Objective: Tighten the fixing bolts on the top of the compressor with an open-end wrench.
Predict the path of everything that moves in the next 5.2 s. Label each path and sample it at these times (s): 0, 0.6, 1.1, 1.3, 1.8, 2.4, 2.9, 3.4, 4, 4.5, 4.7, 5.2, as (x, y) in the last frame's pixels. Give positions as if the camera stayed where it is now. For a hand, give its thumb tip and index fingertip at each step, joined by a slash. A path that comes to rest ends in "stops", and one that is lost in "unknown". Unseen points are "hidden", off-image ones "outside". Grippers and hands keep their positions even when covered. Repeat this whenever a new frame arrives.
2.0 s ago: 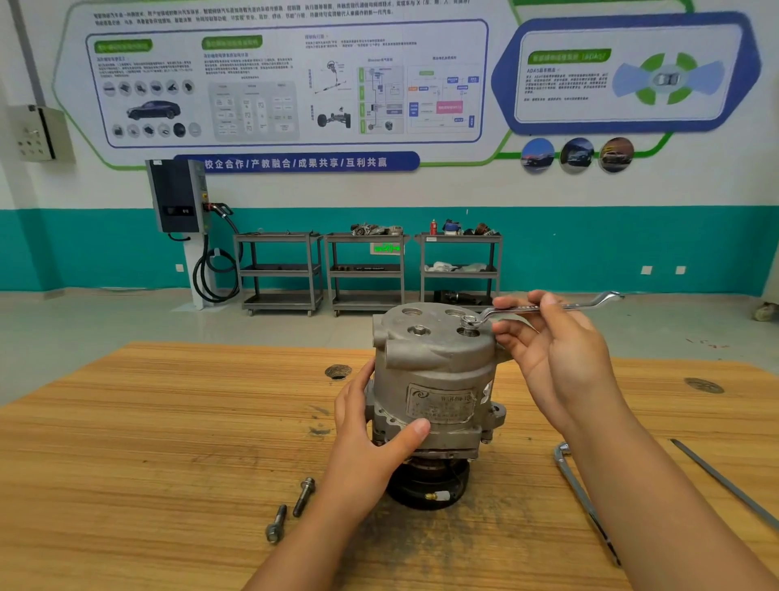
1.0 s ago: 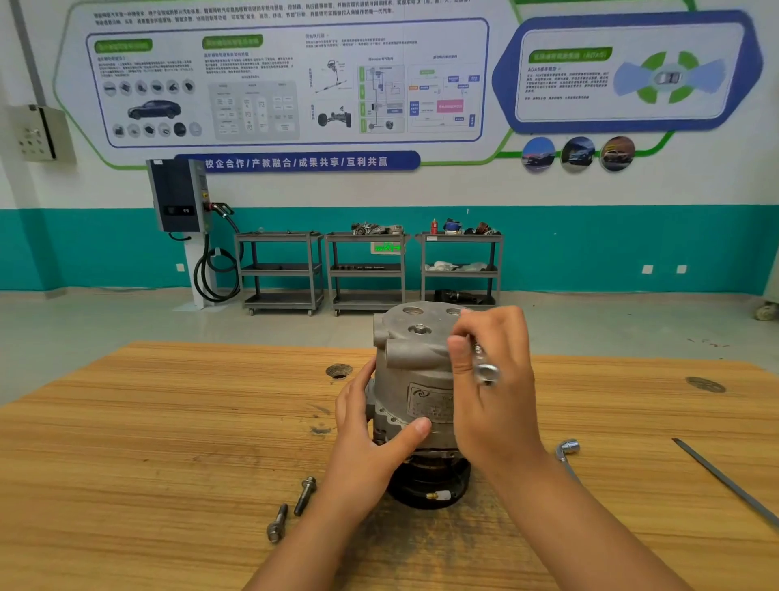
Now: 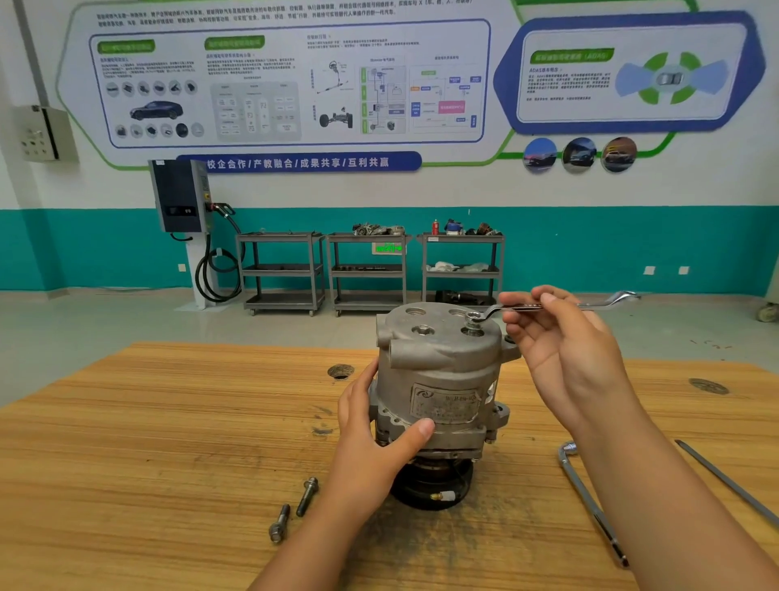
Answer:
silver offset ring wrench: (551, 307) (556, 316) (561, 326) (560, 328) (516, 341) (561, 310) (560, 316) (476, 353) (546, 298) (550, 307) (546, 310) (544, 343)
left hand: (438, 421)/(384, 357) (440, 427)/(385, 354) (437, 421)/(384, 355) (439, 422)/(386, 356) (439, 422)/(385, 353) (437, 421)/(384, 354) (439, 422)/(385, 353) (438, 419)/(383, 355) (430, 424)/(380, 355) stops
right hand: (539, 295)/(536, 288) (542, 303)/(536, 299) (548, 305)/(535, 306) (544, 303)/(526, 305) (492, 313)/(483, 314) (549, 296)/(540, 292) (546, 300)/(536, 301) (461, 324)/(457, 334) (502, 280)/(511, 261) (533, 295)/(538, 283) (533, 298)/(535, 289) (531, 320)/(527, 307)

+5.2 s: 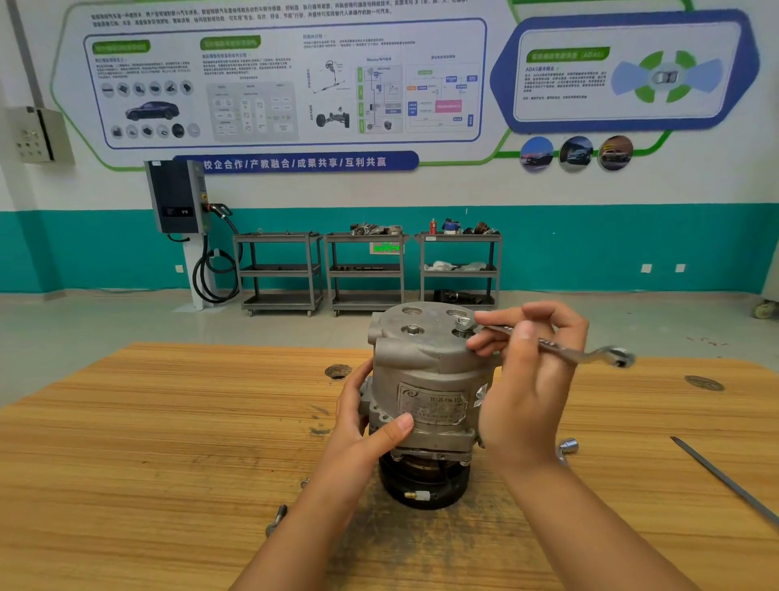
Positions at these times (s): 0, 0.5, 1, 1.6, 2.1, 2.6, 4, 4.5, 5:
silver offset ring wrench: (538, 342) (418, 347) (550, 288) (539, 305) (548, 336) (435, 355) (552, 323) (500, 356) (466, 344)
right hand: (525, 319)/(521, 306) (430, 338)/(423, 325) (525, 277)/(516, 268) (533, 302)/(526, 291) (546, 312)/(516, 311) (416, 333)/(431, 336) (549, 310)/(536, 303) (486, 324)/(461, 324) (443, 321)/(442, 324)

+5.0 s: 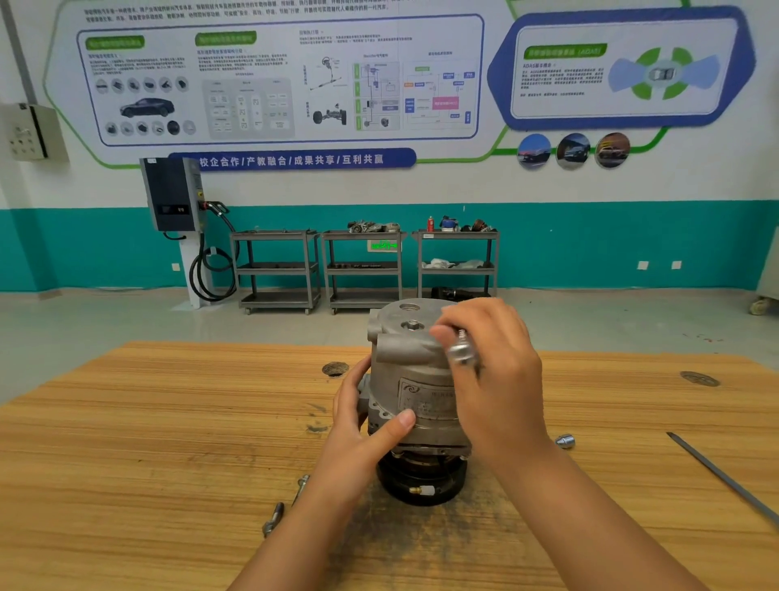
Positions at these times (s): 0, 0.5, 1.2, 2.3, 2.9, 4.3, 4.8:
silver offset ring wrench: (463, 340) (555, 300) (550, 318) (541, 304) (543, 307) (558, 288) (544, 314)
right hand: (439, 317)/(438, 320) (544, 283)/(519, 289) (555, 303)/(517, 310) (509, 280)/(479, 286) (549, 289)/(517, 290) (545, 266)/(537, 266) (537, 301)/(527, 296)

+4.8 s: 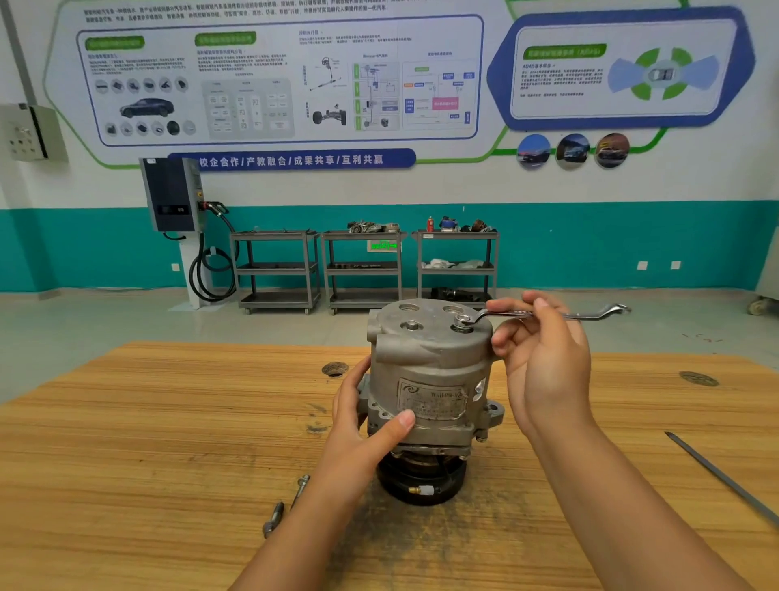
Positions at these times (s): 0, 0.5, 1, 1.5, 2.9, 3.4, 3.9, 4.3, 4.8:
silver offset ring wrench: (543, 314) (494, 349) (485, 324) (544, 301) (438, 348) (552, 287) (536, 312) (546, 317) (524, 342)
right hand: (536, 301)/(526, 297) (474, 316)/(450, 320) (449, 298)/(442, 297) (538, 280)/(527, 286) (431, 328)/(431, 326) (537, 275)/(534, 271) (539, 299)/(526, 298) (561, 307)/(531, 306) (522, 318)/(495, 312)

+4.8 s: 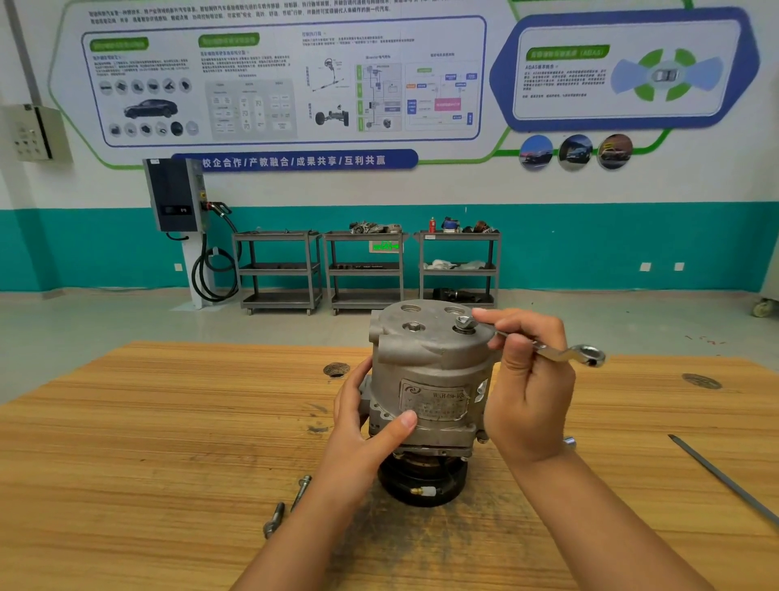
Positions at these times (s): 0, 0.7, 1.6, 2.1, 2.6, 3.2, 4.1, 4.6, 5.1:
silver offset ring wrench: (526, 344) (468, 343) (548, 320) (524, 353) (439, 357) (558, 288) (547, 329) (456, 354) (472, 337)
right hand: (523, 319)/(496, 314) (442, 330)/(450, 310) (576, 309)/(548, 316) (521, 327)/(492, 329) (417, 338)/(423, 336) (555, 259)/(545, 256) (566, 314)/(537, 312) (434, 335)/(440, 319) (447, 321)/(442, 303)

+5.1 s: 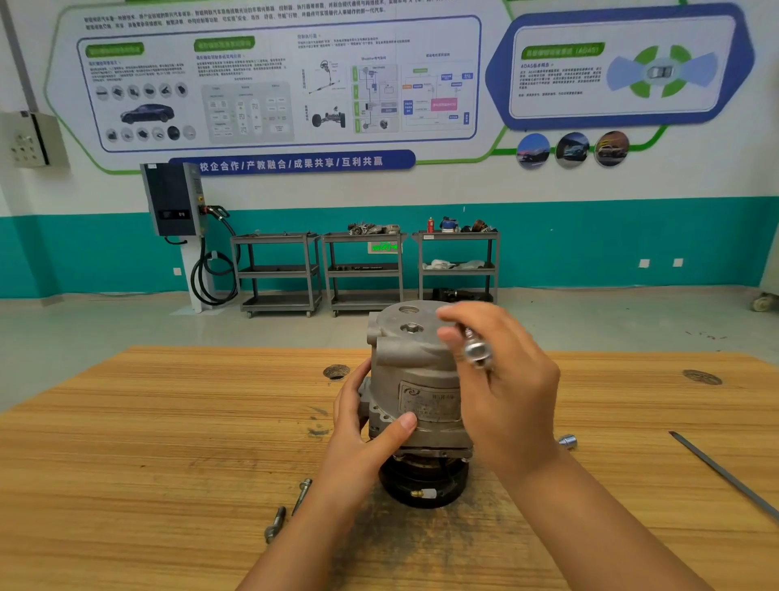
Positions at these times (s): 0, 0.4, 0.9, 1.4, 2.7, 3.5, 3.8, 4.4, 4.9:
silver offset ring wrench: (470, 338) (551, 293) (535, 310) (535, 302) (496, 343) (537, 283) (541, 297) (547, 323) (507, 346)
right hand: (445, 322)/(440, 304) (555, 276)/(548, 280) (541, 297)/(534, 302) (533, 286)/(523, 288) (481, 317)/(460, 316) (503, 267)/(491, 270) (544, 280)/(538, 280) (578, 312)/(542, 314) (497, 324)/(475, 322)

